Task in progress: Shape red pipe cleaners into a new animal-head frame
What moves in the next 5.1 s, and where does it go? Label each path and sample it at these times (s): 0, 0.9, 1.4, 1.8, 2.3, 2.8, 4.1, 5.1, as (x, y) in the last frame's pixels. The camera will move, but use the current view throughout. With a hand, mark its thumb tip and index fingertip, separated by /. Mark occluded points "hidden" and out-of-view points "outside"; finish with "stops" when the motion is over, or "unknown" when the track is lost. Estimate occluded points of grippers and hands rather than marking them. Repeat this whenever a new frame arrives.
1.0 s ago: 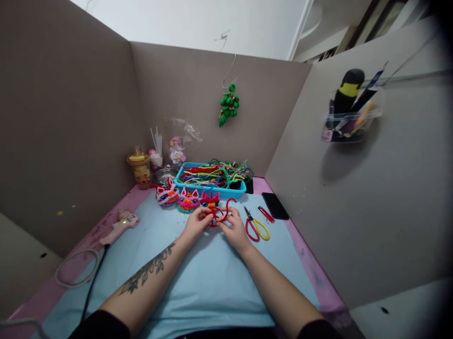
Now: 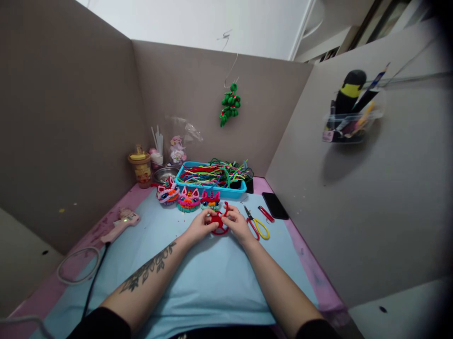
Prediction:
red pipe-cleaner frame: (219, 223) (224, 215) (222, 215) (216, 211) (216, 213) (216, 215) (216, 215) (218, 223)
left hand: (220, 224)/(216, 217) (216, 217)/(216, 217) (214, 214)/(211, 213) (216, 217)/(212, 205) (217, 217)/(215, 203) (219, 218)/(216, 206) (219, 217)/(216, 209) (216, 220)/(219, 211)

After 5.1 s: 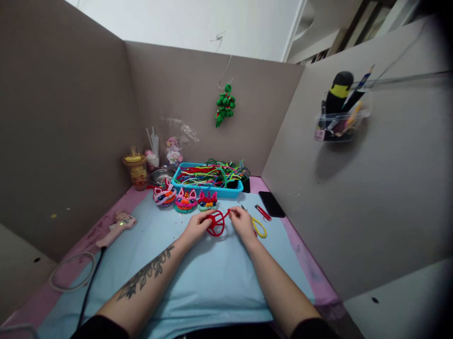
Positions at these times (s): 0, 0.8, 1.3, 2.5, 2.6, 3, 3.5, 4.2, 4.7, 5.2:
red pipe-cleaner frame: (216, 223) (216, 225) (214, 223) (214, 221) (214, 221) (213, 221) (214, 221) (215, 222) (209, 215) (207, 212)
left hand: (213, 220)/(216, 211) (212, 221)/(217, 213) (209, 220)/(214, 212) (209, 217)/(213, 209) (209, 217)/(213, 209) (210, 217)/(212, 209) (209, 217)/(213, 209) (210, 218)/(214, 211) (205, 211)/(205, 206) (205, 210)/(203, 206)
right hand: (230, 213)/(228, 211) (228, 216)/(226, 213) (226, 214)/(226, 212) (214, 229)/(215, 222) (215, 229)/(214, 222) (217, 228)/(215, 222) (218, 228)/(215, 221) (211, 229)/(216, 226) (215, 226)/(215, 220) (225, 220)/(216, 218)

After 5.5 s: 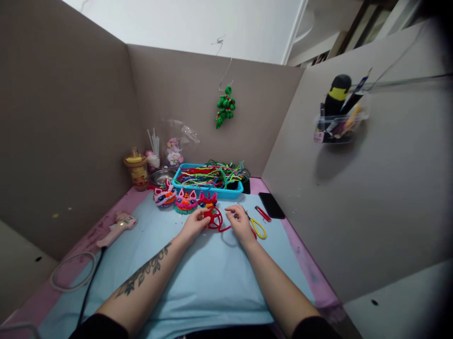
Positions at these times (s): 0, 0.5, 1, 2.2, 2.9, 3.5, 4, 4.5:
left hand: (213, 217)/(210, 212) (215, 220)/(213, 216) (215, 221)/(213, 217) (213, 217)/(210, 211) (217, 224)/(216, 217) (217, 227)/(216, 219) (214, 219)/(209, 207) (214, 218)/(210, 206)
right hand: (228, 212)/(226, 211) (217, 222)/(215, 220) (217, 222)/(216, 222) (220, 224)/(216, 219) (218, 220)/(219, 223) (216, 223)/(218, 229) (224, 212)/(224, 218) (221, 215)/(221, 217)

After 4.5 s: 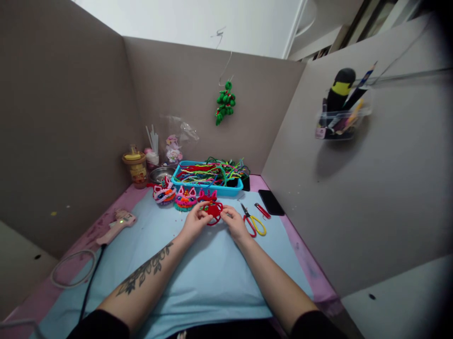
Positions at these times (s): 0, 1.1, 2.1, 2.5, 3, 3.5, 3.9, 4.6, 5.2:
red pipe-cleaner frame: (214, 213) (215, 213) (219, 219) (220, 222) (217, 217) (215, 214) (213, 212) (210, 209) (208, 209)
left hand: (214, 215)/(210, 203) (217, 220)/(213, 203) (221, 229)/(216, 206) (221, 232)/(217, 207) (219, 226)/(212, 204) (218, 222)/(212, 202) (215, 219)/(209, 202) (215, 216)/(205, 200) (211, 212)/(203, 202)
right hand: (221, 212)/(221, 215) (220, 216)/(221, 218) (229, 209)/(227, 206) (230, 212)/(225, 211) (230, 213)/(225, 211) (221, 216)/(220, 219) (217, 223)/(215, 218) (220, 218)/(221, 217) (219, 222)/(216, 224)

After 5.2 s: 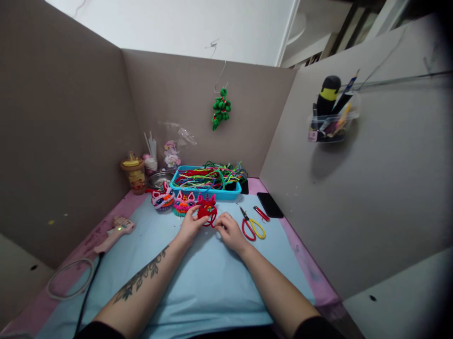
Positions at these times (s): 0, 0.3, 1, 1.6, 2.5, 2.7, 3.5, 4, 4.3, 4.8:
red pipe-cleaner frame: (207, 214) (206, 214) (212, 221) (213, 222) (212, 221) (211, 217) (205, 214) (208, 215) (212, 216) (215, 221)
left hand: (210, 216)/(201, 207) (209, 215)/(201, 207) (214, 219)/(210, 211) (214, 220)/(210, 211) (215, 222)/(210, 209) (212, 218)/(207, 208) (205, 212)/(198, 206) (205, 213)/(200, 207) (208, 216)/(206, 209) (211, 219)/(210, 211)
right hand: (218, 226)/(215, 228) (215, 229)/(215, 232) (220, 220)/(216, 219) (219, 221)/(215, 222) (218, 222)/(216, 224) (221, 218)/(218, 215) (220, 221)/(220, 224) (229, 213)/(224, 214) (221, 220)/(220, 212) (220, 223)/(216, 218)

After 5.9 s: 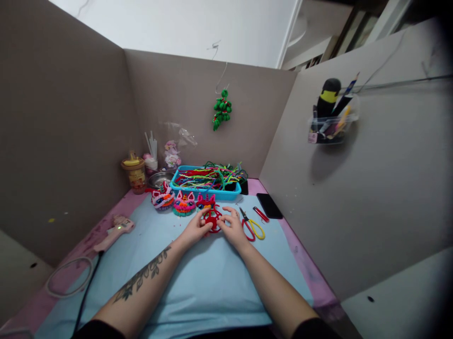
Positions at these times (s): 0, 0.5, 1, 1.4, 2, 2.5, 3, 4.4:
red pipe-cleaner frame: (212, 220) (214, 221) (214, 221) (214, 221) (215, 221) (214, 220) (213, 222) (220, 215)
right hand: (219, 221)/(219, 224) (217, 224)/(218, 227) (217, 224)/(219, 228) (218, 225)/(219, 228) (220, 220)/(220, 223) (219, 221)/(221, 225) (219, 221)/(220, 224) (225, 215)/(225, 217)

